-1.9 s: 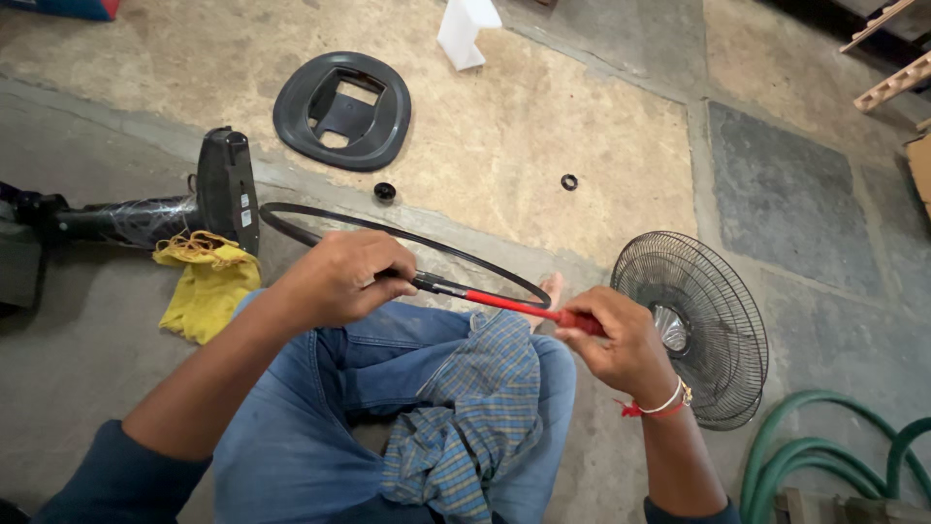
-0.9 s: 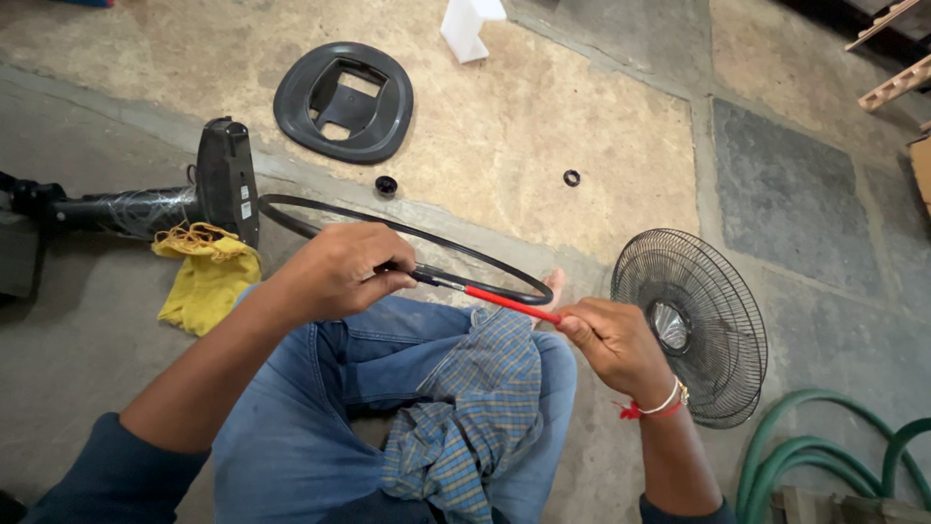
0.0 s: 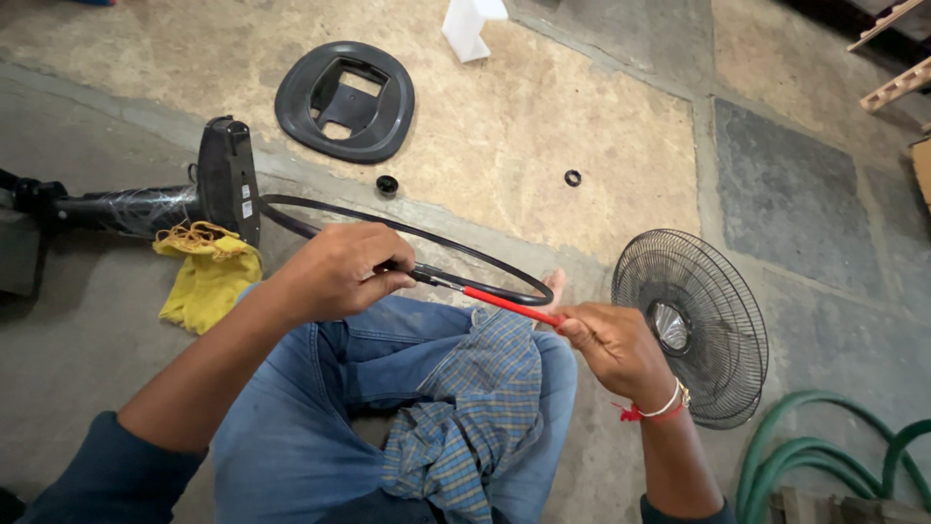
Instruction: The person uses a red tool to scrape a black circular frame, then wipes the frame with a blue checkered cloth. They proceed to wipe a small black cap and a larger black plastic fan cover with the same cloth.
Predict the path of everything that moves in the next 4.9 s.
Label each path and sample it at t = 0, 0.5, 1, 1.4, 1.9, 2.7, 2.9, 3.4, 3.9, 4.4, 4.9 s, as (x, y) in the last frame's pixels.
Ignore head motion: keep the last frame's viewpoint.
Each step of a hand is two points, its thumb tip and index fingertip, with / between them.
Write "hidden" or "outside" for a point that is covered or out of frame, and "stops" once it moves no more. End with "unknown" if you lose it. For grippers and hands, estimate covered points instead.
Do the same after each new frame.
right hand: (558, 323)/(552, 312) (557, 325)/(554, 304) (540, 355)/(554, 310) (542, 354)/(553, 317) (552, 339)/(564, 322) (555, 344)/(569, 320) (555, 334)/(561, 316) (556, 339)/(563, 325) (556, 339)/(558, 320) (561, 346)/(566, 319) (557, 342)/(568, 327)

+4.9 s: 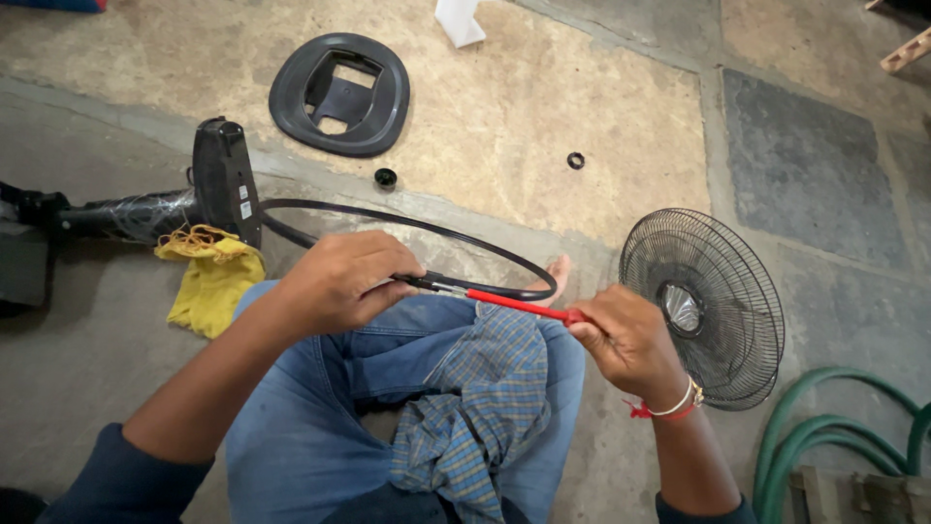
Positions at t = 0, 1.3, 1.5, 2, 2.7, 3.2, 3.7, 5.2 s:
right hand: (562, 330)/(572, 314) (573, 333)/(578, 314) (568, 350)/(585, 321) (572, 344)/(590, 325) (569, 339)/(565, 314) (569, 359)/(571, 322) (565, 352)/(580, 319) (563, 339)/(576, 321)

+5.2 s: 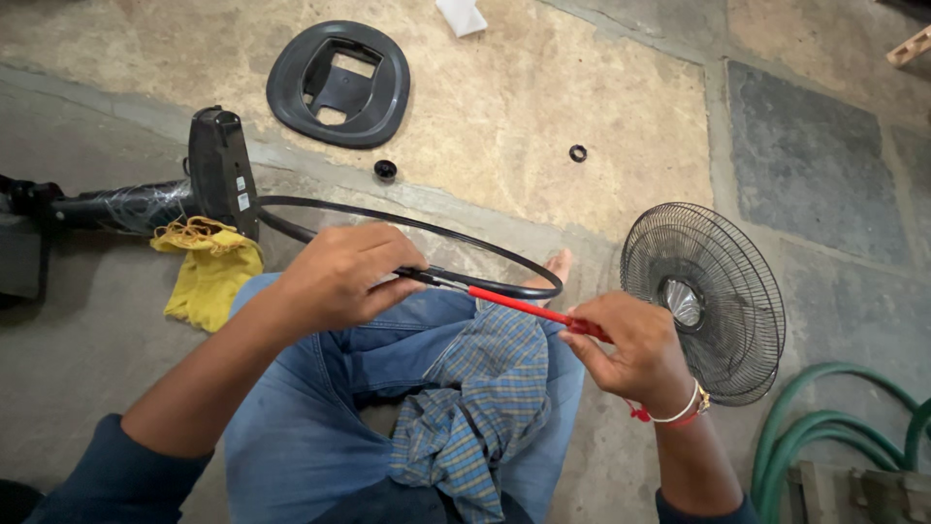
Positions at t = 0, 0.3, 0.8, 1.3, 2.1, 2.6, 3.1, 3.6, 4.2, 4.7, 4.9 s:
large thin black circular fan rim: (409, 247) (409, 246) (396, 231) (507, 89) (705, 275) (676, 286) stops
red screwdriver: (532, 310) (533, 315) (619, 397) (584, 434) stops
blue checkered cloth: (476, 402) (476, 402) (476, 402) (476, 402) (476, 402) (476, 402) (490, 381) (552, 267) (490, 304) (527, 313) (545, 321)
left hand: (420, 289)/(416, 267) (418, 295)/(417, 272) (378, 247)/(378, 220) (249, 126)/(275, 125) (412, 226)/(414, 215) (400, 253)/(390, 232) (477, 354)/(475, 335) (526, 214)/(509, 222) (512, 165)/(494, 162) (534, 177)/(542, 149) (565, 177)/(581, 137)
right hand: (565, 334)/(578, 317) (564, 345)/(572, 321) (612, 418)/(618, 428) (592, 404)/(627, 396) (737, 335)/(725, 347) (606, 367)/(620, 365) (539, 300)/(543, 293) (675, 260)/(677, 240) (573, 282)/(554, 264) (552, 283)/(527, 267) (572, 268)/(545, 253)

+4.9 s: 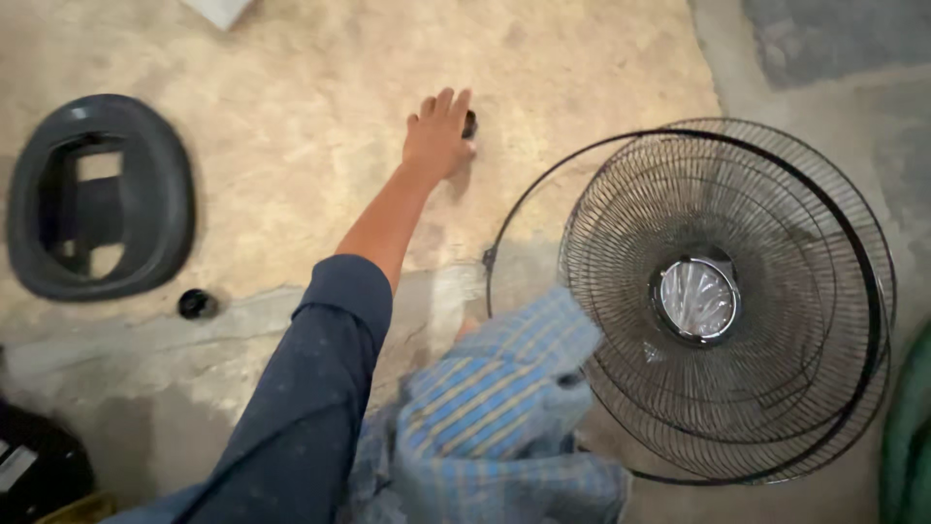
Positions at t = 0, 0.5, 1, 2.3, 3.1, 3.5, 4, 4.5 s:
blue checkered cloth: (487, 422) (478, 411) (393, 381) (417, 401) (416, 403) (415, 402) (421, 393) (400, 397)
small black plastic ring nut: (467, 125) (372, 258) (201, 389) (241, 388) (207, 394) (202, 404) (213, 379) (228, 387)
left hand: (480, 145)/(475, 77) (367, 231)/(390, 205) (296, 369)/(242, 319) (314, 386)/(284, 343) (306, 385)/(257, 341) (306, 392)/(268, 350) (269, 352)/(267, 325) (300, 384)/(276, 379)
right hand: (508, 315)/(474, 292) (529, 344)/(480, 309) (480, 290)/(428, 272) (509, 311)/(431, 289) (514, 306)/(421, 294) (506, 312)/(435, 292) (502, 302)/(465, 280) (412, 319)/(365, 321)

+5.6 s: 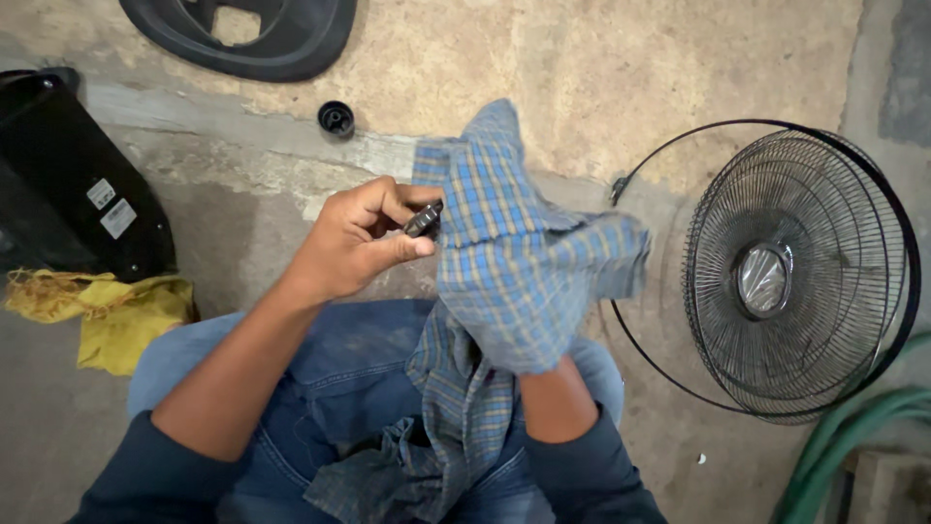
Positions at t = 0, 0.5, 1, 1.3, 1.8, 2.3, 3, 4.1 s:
blue checkered cloth: (499, 279) (493, 281) (516, 264) (512, 261) (513, 268) (491, 289) (487, 287) (467, 294)
small black plastic ring nut: (423, 218) (421, 214) (419, 208) (426, 206) (411, 195) (430, 239) (440, 222) (450, 232)
left hand: (428, 248)/(407, 231) (427, 238)/(413, 228) (399, 226)/(399, 218) (408, 233)/(408, 220) (399, 222)/(397, 207) (431, 251)/(426, 246) (419, 232)/(417, 230) (440, 262)/(431, 244)
right hand: (564, 224)/(499, 200) (613, 256)/(578, 217) (629, 191)/(544, 162) (619, 213)/(539, 183) (627, 205)/(538, 174) (619, 244)/(532, 201) (629, 239)/(581, 207) (583, 242)/(542, 205)

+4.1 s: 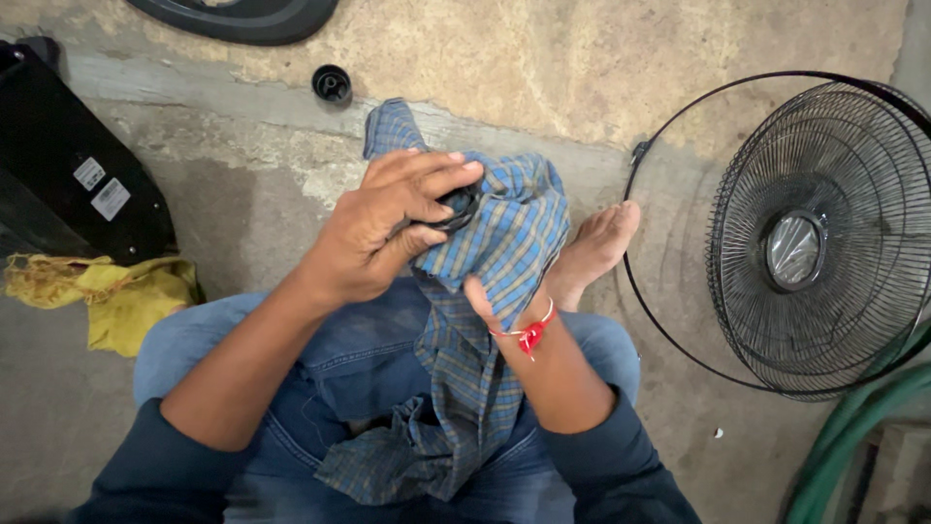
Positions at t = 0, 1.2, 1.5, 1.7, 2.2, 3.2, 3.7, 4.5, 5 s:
blue checkered cloth: (477, 269) (487, 268) (483, 260) (478, 262) (477, 275) (470, 274) (533, 232) (482, 257) (484, 252)
small black plastic ring nut: (455, 207) (454, 211) (454, 211) (445, 208) (452, 210) (444, 205) (426, 194) (444, 212) (445, 204)
left hand: (446, 238)/(436, 220) (452, 243)/(445, 215) (449, 249)/(444, 222) (442, 250)/(434, 229) (443, 246)/(439, 221) (443, 252)/(444, 220) (405, 221)/(416, 210) (414, 231)/(431, 210) (436, 230)/(442, 201)
right hand: (599, 213)/(555, 173) (458, 230)/(458, 205) (479, 248)/(543, 174) (463, 221)/(512, 156) (438, 232)/(468, 182) (504, 218)/(478, 202) (631, 155)/(614, 106) (451, 243)/(484, 168) (452, 219)/(468, 172)

